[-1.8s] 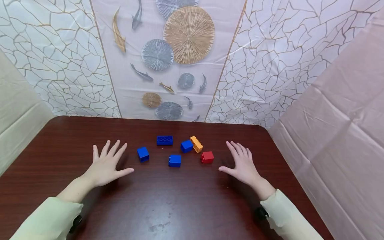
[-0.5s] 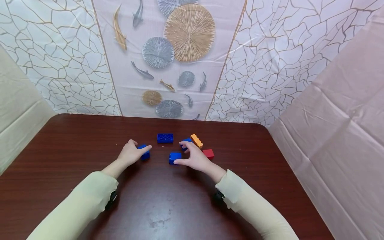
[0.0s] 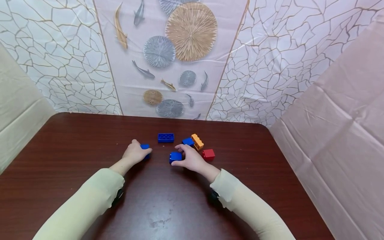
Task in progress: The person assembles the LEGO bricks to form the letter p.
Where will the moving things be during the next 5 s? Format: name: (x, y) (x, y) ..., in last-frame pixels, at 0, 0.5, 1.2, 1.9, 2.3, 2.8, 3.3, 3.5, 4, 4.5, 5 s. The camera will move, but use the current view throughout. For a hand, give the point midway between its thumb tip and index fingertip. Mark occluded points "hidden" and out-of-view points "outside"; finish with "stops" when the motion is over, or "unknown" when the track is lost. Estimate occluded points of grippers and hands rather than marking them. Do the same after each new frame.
blue square LEGO brick: (146, 151) (146, 152) (147, 153) (157, 159) (163, 165) (169, 168) (171, 170) (171, 171) (174, 172) (174, 175) (174, 175)
blue square LEGO brick: (176, 157) (176, 158) (180, 160) (185, 158) (188, 160) (190, 159) (188, 157) (185, 156) (179, 157) (175, 163) (175, 165)
left hand: (149, 147) (149, 148) (150, 150) (160, 158) (166, 164) (172, 169) (174, 170) stops
right hand: (178, 154) (178, 157) (183, 159) (189, 158) (191, 159) (192, 159) (190, 155) (188, 153) (181, 155) (177, 162) (177, 164)

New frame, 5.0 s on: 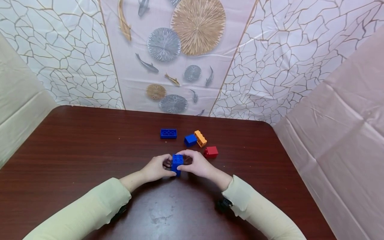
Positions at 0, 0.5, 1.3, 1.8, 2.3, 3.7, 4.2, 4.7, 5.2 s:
right hand: (180, 160) (180, 162) (178, 160) (179, 160) (180, 161) (183, 158) (206, 132) (208, 135) (206, 139)

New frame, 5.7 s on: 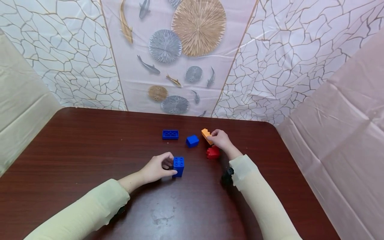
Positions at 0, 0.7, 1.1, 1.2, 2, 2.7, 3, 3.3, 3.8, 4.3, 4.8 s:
orange long LEGO brick: (208, 137) (211, 132) (207, 135) (205, 138) (189, 152) (185, 158) stops
right hand: (213, 137) (215, 131) (209, 135) (207, 137) (191, 151) (185, 157) (185, 158) (182, 158) (182, 159) (180, 159) (179, 159)

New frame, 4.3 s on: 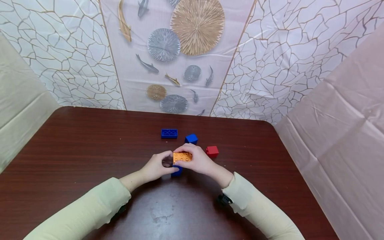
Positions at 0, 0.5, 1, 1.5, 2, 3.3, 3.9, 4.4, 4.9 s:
right hand: (179, 157) (178, 158) (180, 158) (183, 158) (185, 158) (213, 145) (212, 150) (213, 150) (214, 145)

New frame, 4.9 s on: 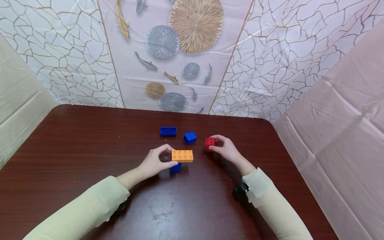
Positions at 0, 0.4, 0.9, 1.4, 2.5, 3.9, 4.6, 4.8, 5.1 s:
red square LEGO brick: (210, 144) (211, 143) (207, 142) (202, 139) (181, 145) (178, 150) stops
right hand: (213, 143) (214, 142) (210, 139) (204, 137) (184, 144) (181, 150) stops

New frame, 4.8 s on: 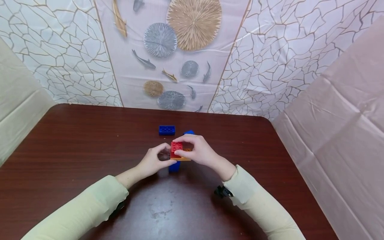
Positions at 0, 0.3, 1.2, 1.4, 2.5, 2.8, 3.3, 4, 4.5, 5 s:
blue square LEGO brick: (189, 133) (189, 133) (189, 133) (189, 133) (189, 133) (189, 133) (189, 136) (195, 136) stops
right hand: (178, 148) (178, 147) (182, 146) (182, 146) (196, 131) (193, 133) (194, 135) (197, 134) stops

